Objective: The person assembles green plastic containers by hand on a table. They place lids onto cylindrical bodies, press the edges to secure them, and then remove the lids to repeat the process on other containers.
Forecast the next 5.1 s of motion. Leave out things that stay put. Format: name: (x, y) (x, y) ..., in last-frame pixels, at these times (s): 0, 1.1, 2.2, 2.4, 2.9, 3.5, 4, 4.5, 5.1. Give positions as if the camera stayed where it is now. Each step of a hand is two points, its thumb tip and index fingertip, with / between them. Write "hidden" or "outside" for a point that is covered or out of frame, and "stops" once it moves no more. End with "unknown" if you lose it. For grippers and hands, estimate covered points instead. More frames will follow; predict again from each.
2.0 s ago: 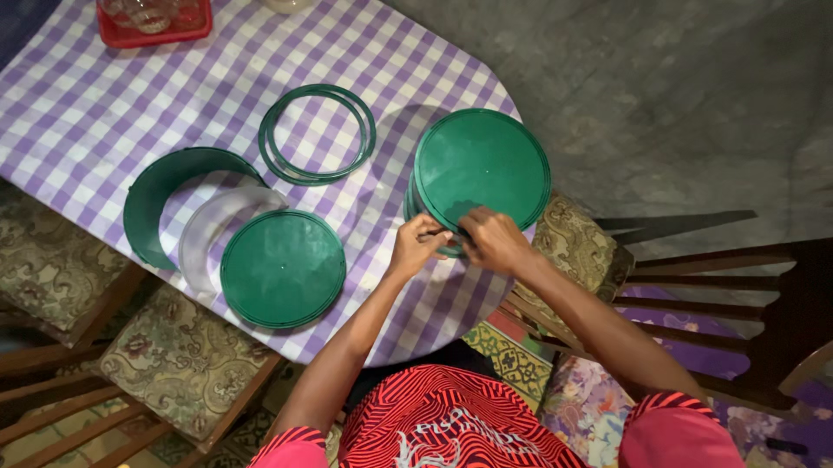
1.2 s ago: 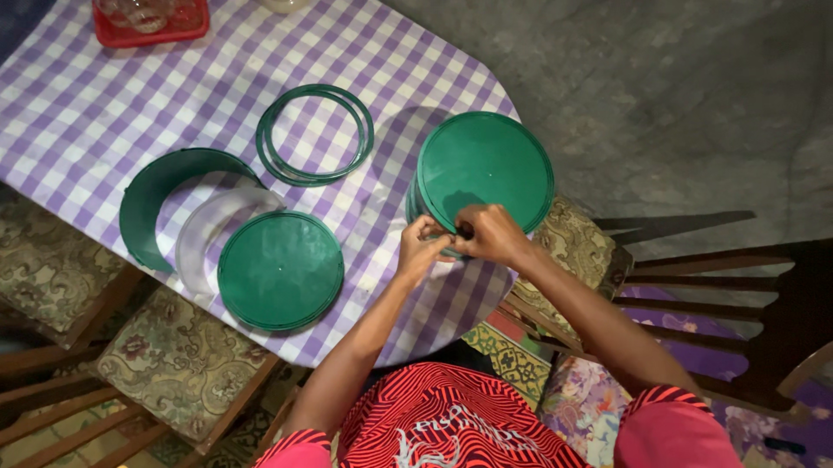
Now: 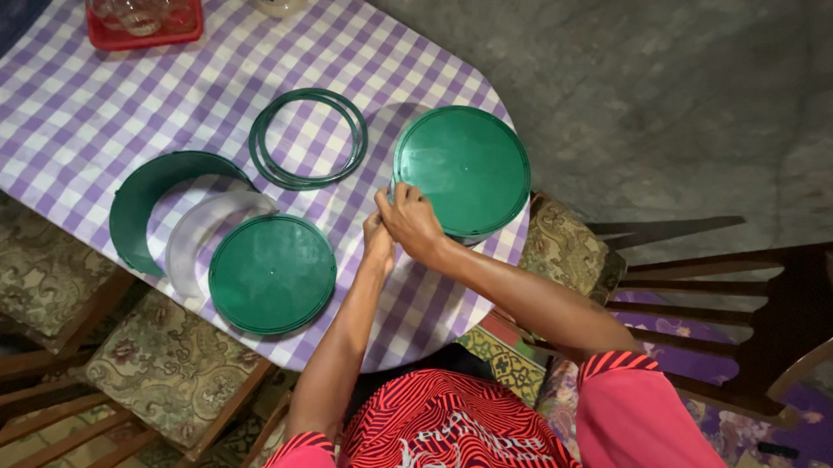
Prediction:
round green lid: (462, 170) (460, 150) (468, 160) (469, 161) (469, 162) (470, 159) (471, 156) (481, 151) (482, 158)
left hand: (396, 207)/(401, 204) (415, 202)/(394, 173) (439, 229)/(396, 176) (439, 230)/(398, 182) (440, 230)/(399, 183) (443, 227)/(400, 181) (446, 225)/(402, 180) (464, 221)/(417, 183) (462, 228)/(423, 198)
right hand: (399, 225)/(391, 189) (451, 220)/(441, 204) (463, 233)/(459, 220) (462, 232)/(459, 221) (460, 233)/(458, 222) (460, 231)/(449, 212) (461, 229)/(448, 211) (477, 230)/(467, 204) (480, 229)/(476, 218)

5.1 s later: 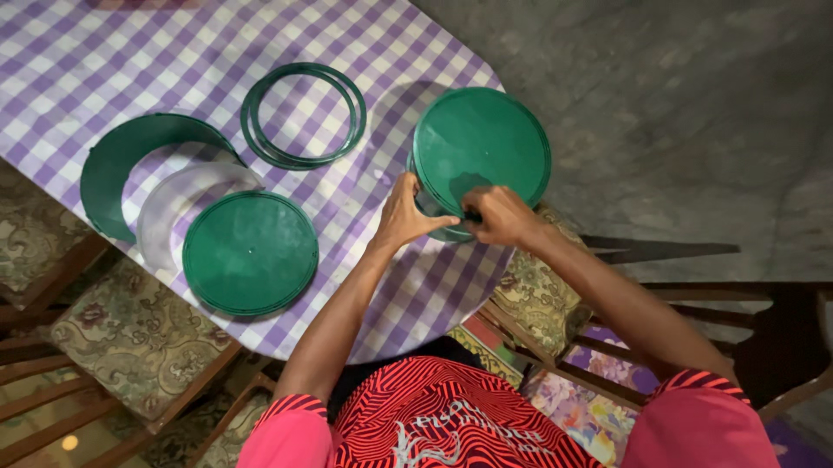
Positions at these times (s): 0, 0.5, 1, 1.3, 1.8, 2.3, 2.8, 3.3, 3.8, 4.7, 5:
round green lid: (482, 152) (486, 156) (487, 160) (487, 160) (490, 155) (496, 156) (492, 156) (490, 153) (452, 147) (443, 147) (443, 147)
green cylindrical container body: (458, 195) (461, 199) (462, 203) (461, 202) (463, 198) (465, 200) (464, 199) (465, 206) (438, 186) (418, 208) (420, 210)
left hand: (455, 222)/(418, 187) (452, 225)/(420, 189) (453, 228)/(424, 186) (455, 226)/(421, 189) (460, 227)/(426, 188) (459, 226)/(435, 199) (450, 211)/(433, 199) (446, 203)/(431, 194) (391, 184)/(373, 152) (387, 187)/(370, 147) (382, 181)/(369, 142)
right hand: (473, 224)/(470, 213) (473, 229)/(471, 213) (470, 234)/(462, 198) (470, 236)/(459, 202) (475, 235)/(461, 207) (469, 231)/(464, 198) (469, 232)/(464, 199) (510, 228)/(494, 205) (396, 194)/(401, 190) (448, 223)/(443, 200) (479, 212)/(475, 190)

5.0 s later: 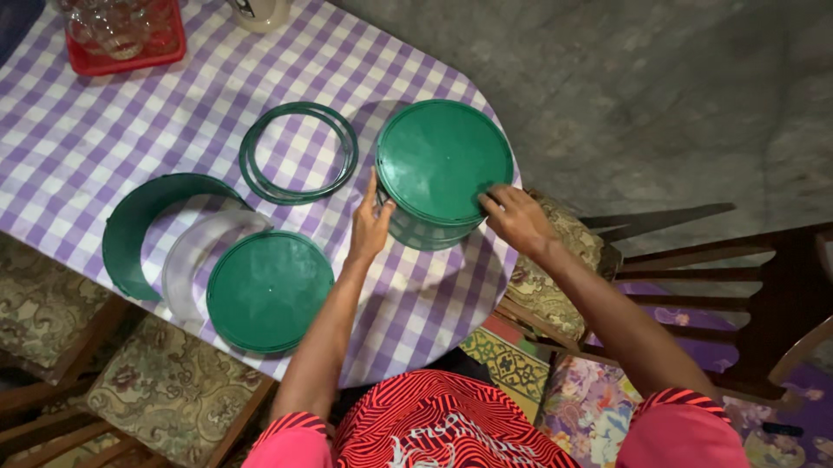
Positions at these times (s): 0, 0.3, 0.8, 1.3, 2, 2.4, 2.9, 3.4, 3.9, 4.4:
green cylindrical container body: (432, 224) (437, 224) (444, 216) (460, 207) (456, 203) (444, 199) (433, 203) (415, 205) stops
left hand: (391, 202)/(372, 167) (404, 204)/(373, 170) (411, 207)/(373, 172) (410, 212)/(378, 157) (409, 212)/(378, 156) (410, 209)/(375, 157) (410, 209)/(375, 157) (409, 207)/(367, 162) (403, 201)/(371, 166) (398, 188)/(366, 170)
right hand: (489, 216)/(482, 196) (482, 220)/(479, 199) (502, 198)/(494, 179) (518, 173)/(523, 168) (495, 131)/(510, 135) (465, 124)/(490, 126) (445, 121)/(453, 101) (430, 119)/(421, 99) (415, 124)/(398, 111) (407, 122)/(402, 116)

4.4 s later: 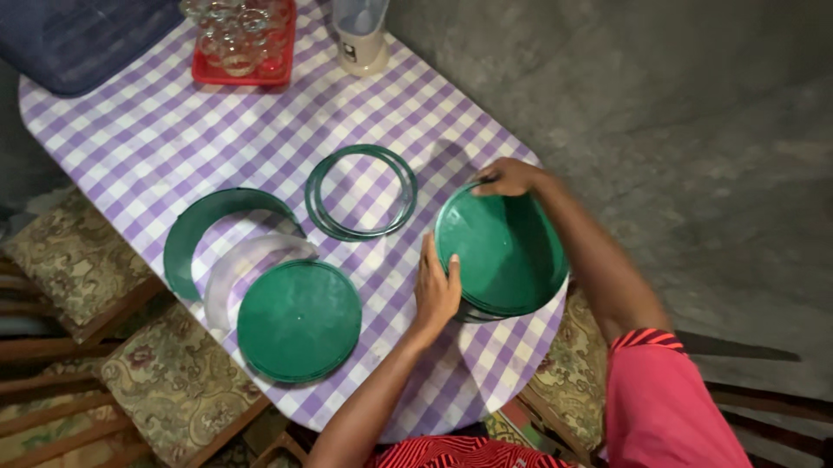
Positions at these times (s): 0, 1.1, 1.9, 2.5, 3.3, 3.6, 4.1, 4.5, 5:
round green lid: (500, 247) (509, 246) (512, 238) (339, 313) (327, 349) (317, 316) stops
green cylindrical container body: (479, 307) (513, 324) (465, 304) (465, 304) (465, 304) (465, 304) (465, 304) (465, 304) (498, 269)
translucent curved door panel: hidden hidden hidden (523, 218) (523, 218) (523, 218) (523, 218) (523, 218) (541, 222)
left hand: (455, 259)/(429, 233) (467, 271)/(439, 243) (451, 254)/(437, 231) (259, 341)/(254, 339) (263, 363)/(253, 349) (269, 346)/(250, 325) (272, 349)/(249, 320) (282, 339)/(262, 321) (356, 332)/(356, 308)
right hand: (478, 195)/(473, 186) (515, 187)/(526, 178) (561, 199)/(576, 207) (437, 295)/(421, 287) (382, 324)/(384, 320) (367, 290)/(379, 279) (373, 287)/(373, 272) (377, 286)/(378, 269) (485, 305)/(503, 293)

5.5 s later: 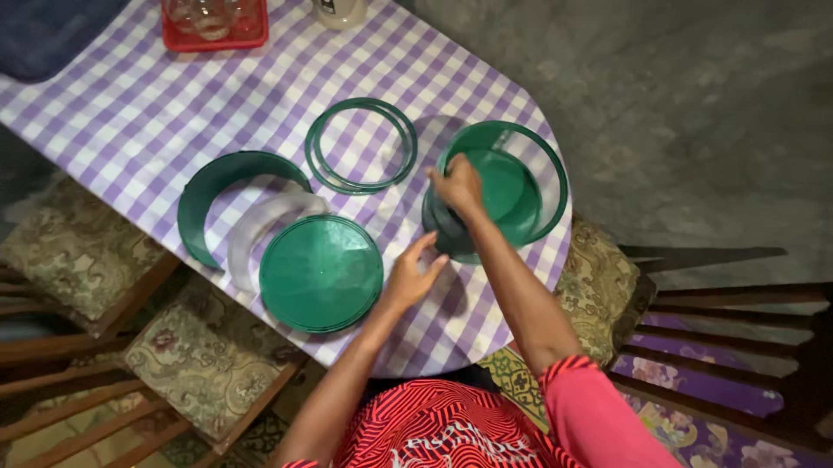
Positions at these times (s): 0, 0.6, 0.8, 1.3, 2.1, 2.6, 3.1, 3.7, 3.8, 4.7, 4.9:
green cylindrical container body: (496, 190) (480, 176) (485, 174) (464, 181) (477, 178) (486, 180) (480, 182) (478, 185) (480, 187) (476, 195) (472, 194)
translucent curved door panel: (536, 166) (530, 189) (527, 205) (476, 232) (446, 232) (451, 237) (484, 235) (486, 230) (487, 232) (449, 243) (442, 243)
left hand: (443, 258)/(433, 231) (448, 211)/(420, 181) (427, 188)/(419, 174) (407, 209)/(403, 196) (417, 226)/(416, 211) (468, 255)/(465, 252) (518, 273)/(506, 256) (518, 231)/(505, 216) (498, 240)/(487, 230) (425, 243)/(430, 236) (417, 233)/(420, 226)
right hand: (430, 168)/(451, 167) (488, 241)/(482, 229) (454, 228)/(458, 217) (405, 207)/(414, 198) (465, 246)/(473, 235) (463, 245)/(473, 234) (455, 245)/(466, 236) (451, 249)/(457, 239) stops

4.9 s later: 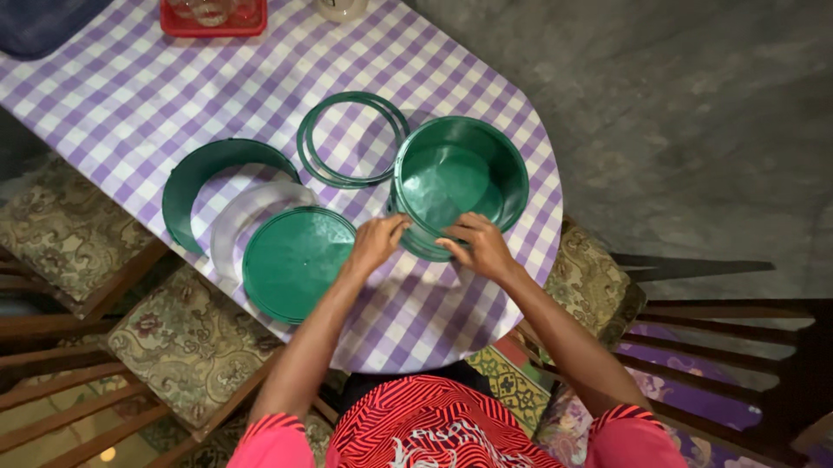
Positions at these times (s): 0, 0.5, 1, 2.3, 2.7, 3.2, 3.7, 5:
green cylindrical container body: (457, 185) (456, 181) (460, 189) (479, 199) (480, 199) (477, 203) (470, 199) (470, 183)
translucent curved door panel: (429, 237) (415, 231) (406, 224) (413, 210) (411, 231) (396, 231) (343, 222) (257, 185)
left hand: (405, 225)/(408, 218) (389, 215)/(391, 210) (387, 182)/(390, 176) (407, 162)/(410, 157) (409, 171)/(410, 168) (395, 173)/(398, 162) (364, 164)/(375, 157) (240, 255)/(228, 243)
right hand: (439, 245)/(444, 233) (443, 241)/(451, 232) (458, 251)/(460, 237) (452, 252)/(451, 241) (451, 255)/(451, 243) (451, 257)/(450, 247) (444, 230)/(447, 216) (331, 174)/(327, 170)

